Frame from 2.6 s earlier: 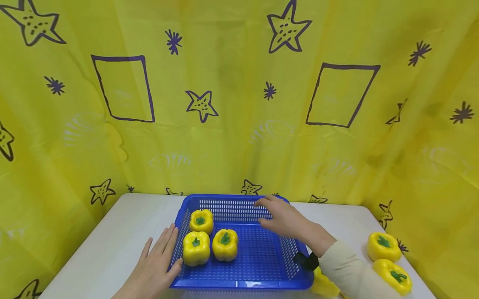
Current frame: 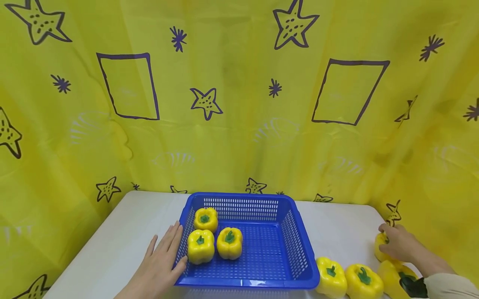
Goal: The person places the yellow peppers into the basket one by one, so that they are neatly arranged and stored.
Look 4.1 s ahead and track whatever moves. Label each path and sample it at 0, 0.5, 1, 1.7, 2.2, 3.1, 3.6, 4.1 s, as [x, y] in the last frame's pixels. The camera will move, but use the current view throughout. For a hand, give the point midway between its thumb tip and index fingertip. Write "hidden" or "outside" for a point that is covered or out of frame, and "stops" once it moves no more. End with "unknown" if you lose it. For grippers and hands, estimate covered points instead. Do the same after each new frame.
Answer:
yellow bell pepper: hidden hidden [382, 245] [364, 234] [348, 226] [320, 214] [300, 208] [281, 209]

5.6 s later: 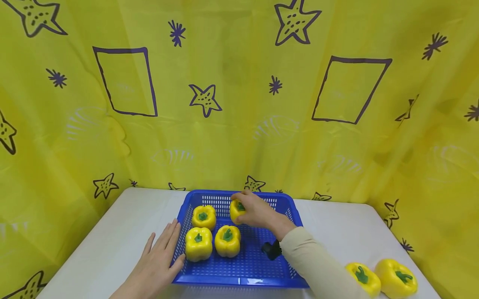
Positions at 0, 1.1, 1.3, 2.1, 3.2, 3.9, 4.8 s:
yellow bell pepper: [240, 211] [227, 218] stops
right hand: [236, 211] [223, 215] [226, 214] [236, 206] [293, 213] [318, 234] [319, 281]

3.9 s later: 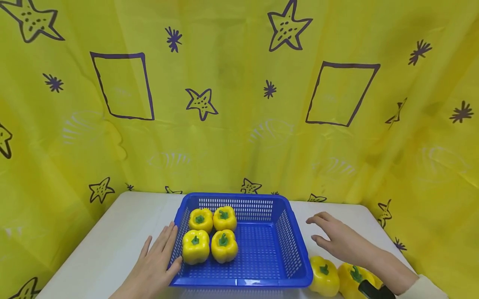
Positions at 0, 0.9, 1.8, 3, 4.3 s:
yellow bell pepper: [324, 276] [321, 277] [325, 255] [294, 224] [259, 233]
right hand: [312, 234] [314, 280] [322, 255] [292, 226] [257, 235]

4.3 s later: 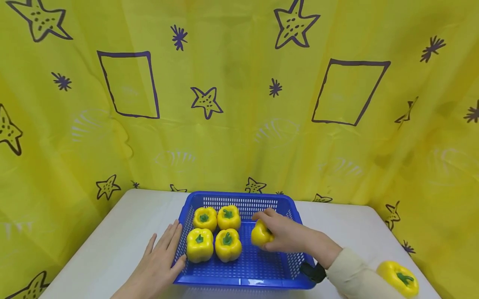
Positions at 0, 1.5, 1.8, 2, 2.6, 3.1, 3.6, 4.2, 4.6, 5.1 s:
yellow bell pepper: [263, 233] [252, 244] stops
right hand: [260, 235] [247, 244] [248, 244] [251, 243] [264, 230] [282, 227] [301, 230] [323, 244] [338, 257] [352, 274]

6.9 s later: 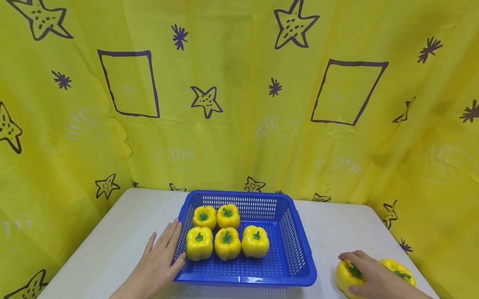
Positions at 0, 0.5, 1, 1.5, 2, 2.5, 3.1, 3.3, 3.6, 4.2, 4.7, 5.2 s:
yellow bell pepper: [352, 278] [349, 275] [341, 262] [330, 243] [320, 231] [313, 221] [293, 214] [288, 213] [281, 212] [267, 209] [258, 210] [254, 214]
right hand: [345, 276] [342, 273] [336, 260] [326, 244] [317, 231] [309, 221] [291, 213] [286, 212] [279, 211] [266, 207] [256, 209] [252, 212]

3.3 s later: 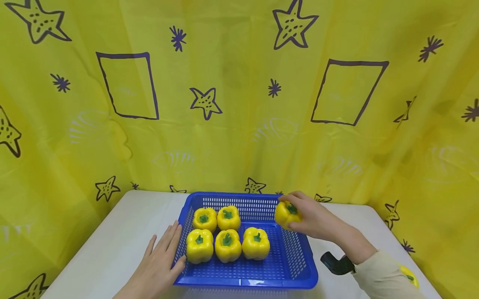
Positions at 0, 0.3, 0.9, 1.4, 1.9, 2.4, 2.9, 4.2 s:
yellow bell pepper: [288, 215] [281, 214] [267, 211] [258, 212] [255, 216] stops
right hand: [287, 213] [280, 212] [266, 209] [256, 210] [252, 214] [251, 217] [255, 213] [291, 216]

